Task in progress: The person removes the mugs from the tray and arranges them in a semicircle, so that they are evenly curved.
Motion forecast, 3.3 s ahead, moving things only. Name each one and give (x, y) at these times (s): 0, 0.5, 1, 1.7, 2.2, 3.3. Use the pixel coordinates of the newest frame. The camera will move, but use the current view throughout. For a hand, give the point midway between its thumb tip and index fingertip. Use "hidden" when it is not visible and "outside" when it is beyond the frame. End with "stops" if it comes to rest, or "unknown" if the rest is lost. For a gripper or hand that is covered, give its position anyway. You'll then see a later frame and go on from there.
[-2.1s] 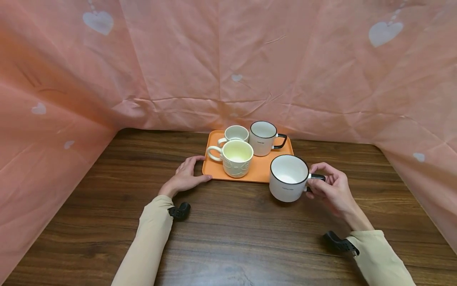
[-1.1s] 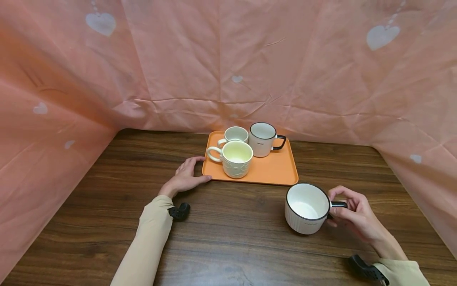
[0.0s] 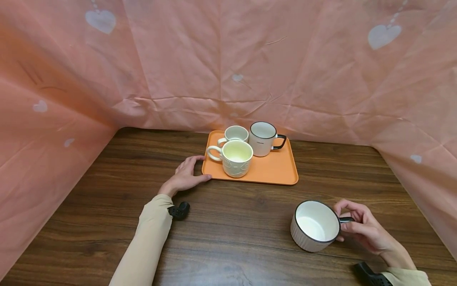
right hand: (344, 222) (342, 223) (342, 223) (342, 224) (340, 224) (337, 181)

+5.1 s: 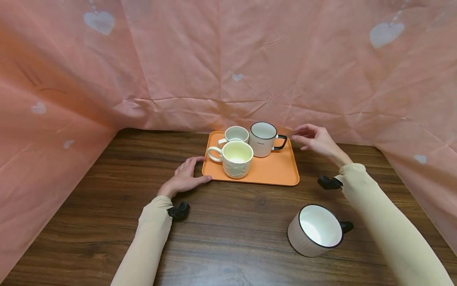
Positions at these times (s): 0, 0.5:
right hand: (297, 135) (284, 137)

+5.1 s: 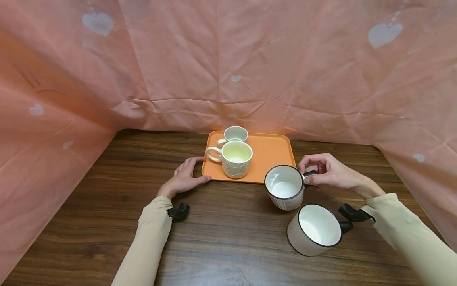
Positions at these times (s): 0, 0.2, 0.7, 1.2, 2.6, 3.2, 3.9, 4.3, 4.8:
medium white ribbed mug with black rim and handle: (285, 188) (283, 190) (282, 197) (285, 198) (282, 201) stops
right hand: (308, 178) (306, 181) (302, 188) (303, 187) (305, 190) (308, 183) (304, 161) (300, 157) (298, 160)

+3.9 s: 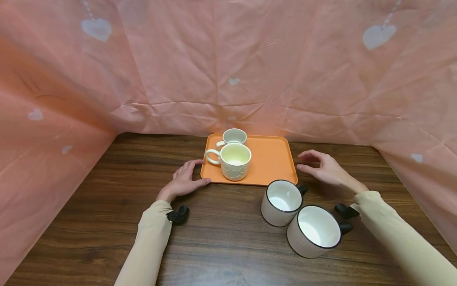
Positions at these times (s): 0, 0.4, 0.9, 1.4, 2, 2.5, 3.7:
left hand: (211, 170) (211, 170) (211, 170) (209, 156) (220, 152) (223, 159) (225, 160)

